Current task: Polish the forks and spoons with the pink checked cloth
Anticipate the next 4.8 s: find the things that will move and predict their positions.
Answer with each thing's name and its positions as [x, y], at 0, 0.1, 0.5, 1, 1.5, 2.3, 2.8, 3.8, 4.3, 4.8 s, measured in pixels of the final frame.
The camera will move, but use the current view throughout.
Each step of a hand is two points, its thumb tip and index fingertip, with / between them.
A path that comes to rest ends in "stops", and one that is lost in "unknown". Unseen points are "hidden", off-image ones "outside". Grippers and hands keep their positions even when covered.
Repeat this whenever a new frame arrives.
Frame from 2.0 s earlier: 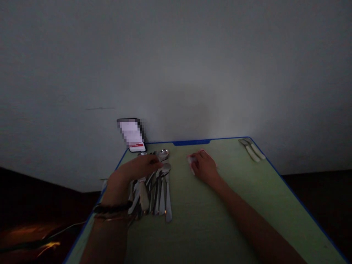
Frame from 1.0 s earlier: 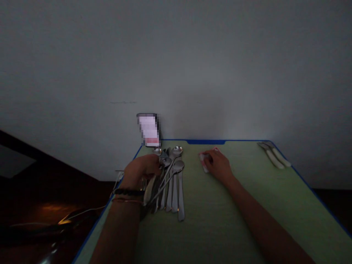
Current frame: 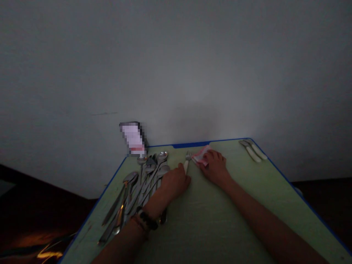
pink checked cloth: [200, 155] [201, 155] [212, 150] [212, 155] [213, 154] [207, 160] [208, 162] [206, 158] [205, 159] [202, 161]
white-handled fork: [186, 166] [186, 166] [192, 158] [193, 157] [197, 160] [198, 166] [197, 161] [200, 165] [200, 166] [184, 155]
left hand: [187, 177]/[183, 172] [188, 175]/[184, 172] [195, 168]/[197, 177] [194, 168]/[197, 169] [199, 173]/[200, 169] [201, 173]/[202, 174] [197, 170]/[196, 178] [198, 171]/[196, 185] [199, 172]/[198, 184] [188, 161]/[190, 171]
right hand: [201, 163]/[204, 157] [204, 159]/[204, 157] [216, 151]/[215, 149] [220, 148]/[212, 147] [219, 147]/[210, 148] [206, 159]/[205, 153] [209, 153]/[211, 150] [210, 153]/[202, 149] [206, 152]/[201, 156] [214, 153]/[209, 144]

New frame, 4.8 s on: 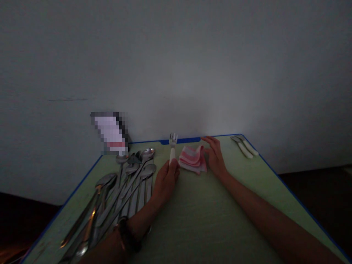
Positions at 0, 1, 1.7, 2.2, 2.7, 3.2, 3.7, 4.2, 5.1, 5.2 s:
pink checked cloth: [193, 159] [185, 157] [191, 162] [198, 154] [200, 153] [197, 157] [197, 159] [196, 159] [196, 153] [195, 153]
white-handled fork: [173, 153] [169, 154] [183, 159] [190, 162] [191, 163] [193, 166] [193, 167] [192, 167] [189, 161] [191, 162]
left hand: [176, 160]/[179, 170] [174, 161]/[178, 164] [185, 169]/[189, 162] [190, 172]/[191, 183] [189, 172]/[193, 180] [192, 176]/[194, 185] [192, 175]/[195, 183] [190, 173]/[192, 183] [187, 171]/[189, 180] [189, 171]/[190, 180]
right hand: [206, 150]/[201, 140] [190, 164]/[187, 161] [196, 158]/[196, 155] [212, 142]/[201, 144] [208, 144]/[194, 145] [197, 154]/[195, 145] [200, 148]/[194, 155] [198, 150]/[194, 154] [207, 145]/[199, 144] [207, 145]/[199, 146]

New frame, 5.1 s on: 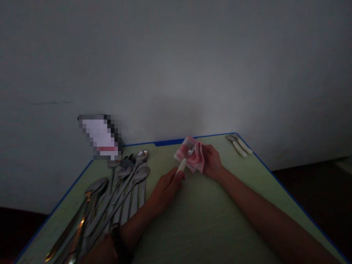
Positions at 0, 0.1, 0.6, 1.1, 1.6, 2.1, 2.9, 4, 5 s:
pink checked cloth: [190, 155] [190, 154] [186, 159] [187, 158] [187, 158] [189, 160] stops
white-handled fork: [184, 163] [185, 164] [186, 170] stops
left hand: [182, 173]/[184, 182] [183, 173]/[185, 183] [188, 179]/[190, 182] unknown
right hand: [202, 146]/[194, 145] [202, 145]/[194, 147] [190, 156]/[189, 154] [193, 149]/[187, 152] [192, 156]/[189, 147] [191, 152]/[188, 152] [192, 155]/[190, 155] [189, 156]/[188, 157] [188, 157]/[185, 154]

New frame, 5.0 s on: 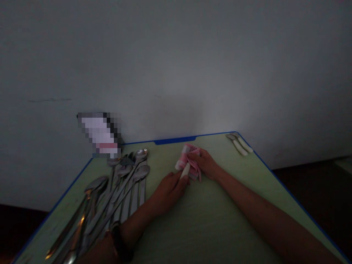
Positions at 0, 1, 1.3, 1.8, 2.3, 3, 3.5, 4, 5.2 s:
white-handled fork: [186, 169] [187, 169] [187, 169] [187, 168] [186, 168] [182, 162] [186, 164] [184, 160] [185, 161]
left hand: [187, 178]/[187, 187] [188, 178]/[188, 187] [187, 177]/[187, 187] [187, 177]/[187, 187] [187, 177]/[187, 187] [182, 169]/[184, 176] [186, 173]/[189, 179] [183, 170]/[183, 180] [183, 170]/[185, 182]
right hand: [188, 155]/[185, 152] [189, 155]/[187, 153] [189, 156]/[187, 154] [188, 156]/[187, 156] [189, 156]/[188, 157] [201, 141]/[191, 150] [194, 147]/[189, 149] [200, 148]/[191, 148] [204, 141]/[190, 144]

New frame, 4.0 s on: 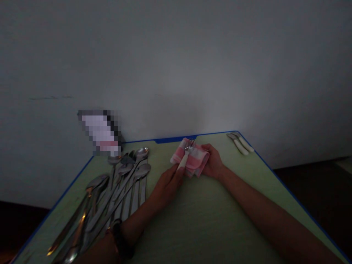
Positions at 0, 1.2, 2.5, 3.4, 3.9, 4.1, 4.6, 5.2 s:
pink checked cloth: [190, 157] [192, 154] [190, 152] [188, 162] [194, 157] [196, 156] [193, 168] [192, 186]
white-handled fork: [184, 159] [185, 160] [181, 159] [188, 166] [193, 161] [195, 160] [195, 174] [199, 187]
left hand: [184, 169]/[183, 178] [184, 169]/[185, 181] [181, 169]/[182, 179] [189, 177]/[188, 190] [190, 180]/[189, 190] [191, 182]/[192, 189] [179, 171]/[177, 179] [181, 169]/[178, 182]
right hand: [200, 147]/[191, 147] [204, 140]/[191, 143] [194, 146]/[186, 142] [190, 152]/[188, 154] [196, 144]/[193, 150] [198, 144]/[193, 149] [187, 157]/[187, 160] [181, 180]/[183, 182]

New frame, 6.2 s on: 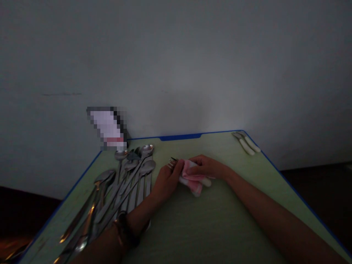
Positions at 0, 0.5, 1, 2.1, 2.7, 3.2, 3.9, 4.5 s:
pink checked cloth: [194, 178] [191, 173] [192, 176] [183, 143] [182, 136] [175, 121] [170, 118] [177, 130]
white-handled fork: [190, 172] [177, 163] [185, 169] [161, 132] [161, 127] [163, 117] [163, 113] [169, 123]
left hand: [184, 161]/[185, 173] [170, 154]/[169, 166] [181, 159]/[179, 172] [144, 128]/[153, 118] [142, 124]/[144, 113] [148, 116]/[144, 103] [153, 119]/[145, 103] [163, 128]/[160, 110]
right hand: [187, 174]/[187, 175] [187, 168]/[182, 168] [185, 173]/[187, 173] [171, 138]/[174, 142] [173, 134]/[174, 137] [174, 111]/[166, 123] [171, 125]/[162, 107] [167, 131]/[173, 136]

